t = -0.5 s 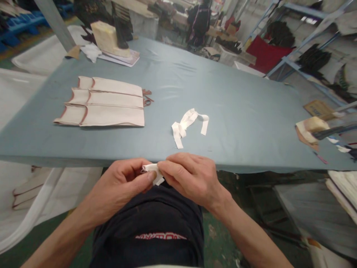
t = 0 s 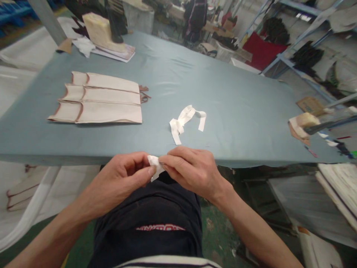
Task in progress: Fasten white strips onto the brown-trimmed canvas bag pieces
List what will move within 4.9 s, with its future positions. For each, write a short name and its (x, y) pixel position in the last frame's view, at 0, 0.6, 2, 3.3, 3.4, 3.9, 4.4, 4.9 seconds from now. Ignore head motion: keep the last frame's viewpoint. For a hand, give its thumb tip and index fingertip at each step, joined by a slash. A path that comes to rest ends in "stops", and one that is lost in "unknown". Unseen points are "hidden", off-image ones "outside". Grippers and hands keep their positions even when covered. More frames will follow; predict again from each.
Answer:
white fabric strip: (156, 167) (159, 165) (156, 177) (162, 175) (161, 176) (158, 176) (159, 179) (167, 177)
left hand: (156, 170)/(151, 180) (157, 168)/(150, 183) (149, 181)/(145, 187) (155, 168)/(155, 173) (155, 170)/(153, 178) (151, 169)/(152, 179) (153, 171)/(152, 183) (153, 162)/(157, 170)
right hand: (165, 160)/(161, 162) (160, 163)/(161, 165) (159, 176)/(167, 174) (156, 180)/(169, 177) (156, 180)/(169, 178) (160, 172)/(164, 166) (159, 170)/(160, 176) (161, 166)/(169, 172)

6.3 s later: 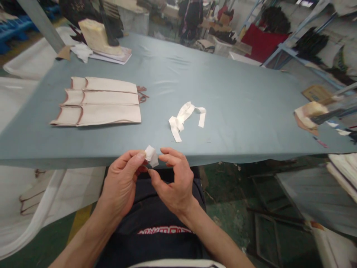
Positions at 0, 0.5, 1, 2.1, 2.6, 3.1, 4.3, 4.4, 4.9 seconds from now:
white fabric strip: (151, 156) (153, 157) (168, 163) (148, 142) (162, 140) (142, 134) (183, 184) (184, 181) (182, 166)
brown-trimmed canvas bag piece: (111, 99) (111, 99) (111, 99) hidden (93, 103) (86, 148) (171, 175) (173, 176) (175, 178)
left hand: (151, 156)/(146, 160) (152, 157)/(150, 158) (139, 155)/(138, 160) unknown
right hand: (155, 167)/(158, 158) (153, 155)/(151, 153) (163, 148)/(164, 158) (146, 141)/(150, 147) (165, 123)/(164, 131) (137, 132)/(134, 147) (182, 183)/(176, 189) (185, 178)/(180, 185) (174, 168)/(174, 155)

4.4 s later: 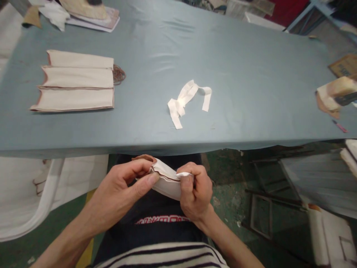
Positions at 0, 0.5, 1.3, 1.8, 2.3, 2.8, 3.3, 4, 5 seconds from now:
white fabric strip: (184, 175) (180, 159) (175, 168) (171, 163) (175, 164) (175, 166) (174, 157) (176, 166) (161, 172)
brown-trimmed canvas bag piece: (165, 179) (169, 180) (159, 190) (162, 190) (165, 187) (166, 181) (165, 179) (157, 187) (140, 193)
left hand: (159, 174)/(160, 182) (160, 169)/(162, 180) (156, 177)/(158, 190) (157, 176)/(157, 185) (161, 174)/(160, 182) (160, 171)/(165, 179) (162, 165)/(161, 175) (160, 169)/(160, 175) (141, 165)/(140, 187)
right hand: (184, 172)/(178, 179) (170, 162)/(172, 145) (166, 171)/(153, 152) (164, 170)/(155, 150) (162, 170)/(166, 150) (165, 169)/(159, 156) (164, 162)/(170, 148) (161, 167)/(169, 154) (142, 176)/(155, 161)

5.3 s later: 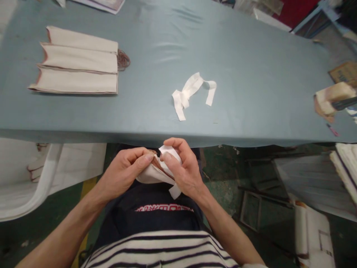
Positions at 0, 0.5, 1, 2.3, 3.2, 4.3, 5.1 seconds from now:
white fabric strip: (170, 156) (161, 160) (163, 156) (162, 156) (163, 158) (158, 166) (159, 168)
brown-trimmed canvas bag piece: (153, 173) (153, 171) (154, 170) (150, 169) (152, 170) (148, 158) (148, 158)
left hand: (155, 157)/(152, 171) (157, 154)/(152, 169) (155, 150)/(145, 170) (150, 148)/(138, 170) (156, 163)/(155, 164) (151, 167)/(156, 171) (150, 168)/(152, 174)
right hand: (159, 155)/(161, 146) (164, 153)/(159, 139) (163, 150)/(159, 140) (157, 153)/(149, 144) (157, 154)/(154, 143) (162, 162)/(159, 167) (162, 161)/(158, 165)

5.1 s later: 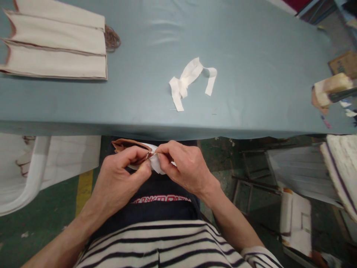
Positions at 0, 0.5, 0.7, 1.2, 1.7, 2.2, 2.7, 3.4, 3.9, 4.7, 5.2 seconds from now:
white fabric strip: (156, 162) (150, 164) (152, 167) (154, 182) (150, 171) (152, 167) (156, 169) (143, 171) (142, 177) (148, 174) (145, 175)
brown-trimmed canvas bag piece: (143, 151) (139, 152) (140, 153) (149, 169) (157, 172) (154, 174) (150, 168) (141, 167) (151, 168) (153, 170) (155, 168)
left hand: (146, 162)/(149, 167) (142, 165)/(140, 171) (144, 166)/(143, 172) (151, 170)/(144, 174) (142, 158)/(142, 164) (140, 148)/(143, 156) (136, 146)/(139, 149) (123, 146)/(125, 145) (128, 152)/(141, 158) (131, 148)/(147, 144) (130, 151)/(148, 146)
right hand: (159, 153)/(155, 157) (153, 153)/(151, 160) (154, 155)/(152, 163) (144, 170)/(158, 159) (146, 152)/(155, 147) (139, 151)/(145, 135) (146, 146)/(165, 148) (142, 140)/(148, 144) (144, 152)/(150, 151) (157, 150)/(162, 156) (139, 149)/(157, 152)

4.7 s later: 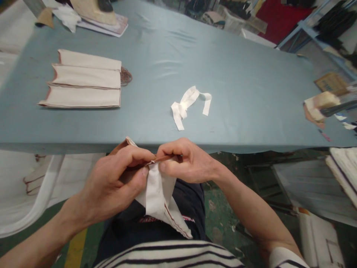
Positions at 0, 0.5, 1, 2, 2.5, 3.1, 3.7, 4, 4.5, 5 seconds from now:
white fabric strip: (155, 190) (152, 191) (161, 190) (160, 196) (160, 200) (163, 191) (162, 189) (162, 189) (165, 186) (169, 182)
brown-trimmed canvas bag piece: (159, 186) (160, 184) (159, 182) (154, 190) (159, 189) (166, 189) (166, 189) (166, 189) (168, 185) (162, 177)
right hand: (162, 168)/(167, 174) (148, 168)/(162, 170) (147, 170)/(167, 173) (147, 174)/(168, 173) (154, 173)/(171, 177) (165, 167)/(168, 170) (165, 160)/(161, 162) (166, 160)/(164, 162) (166, 156)/(164, 163) (162, 153)/(168, 160)

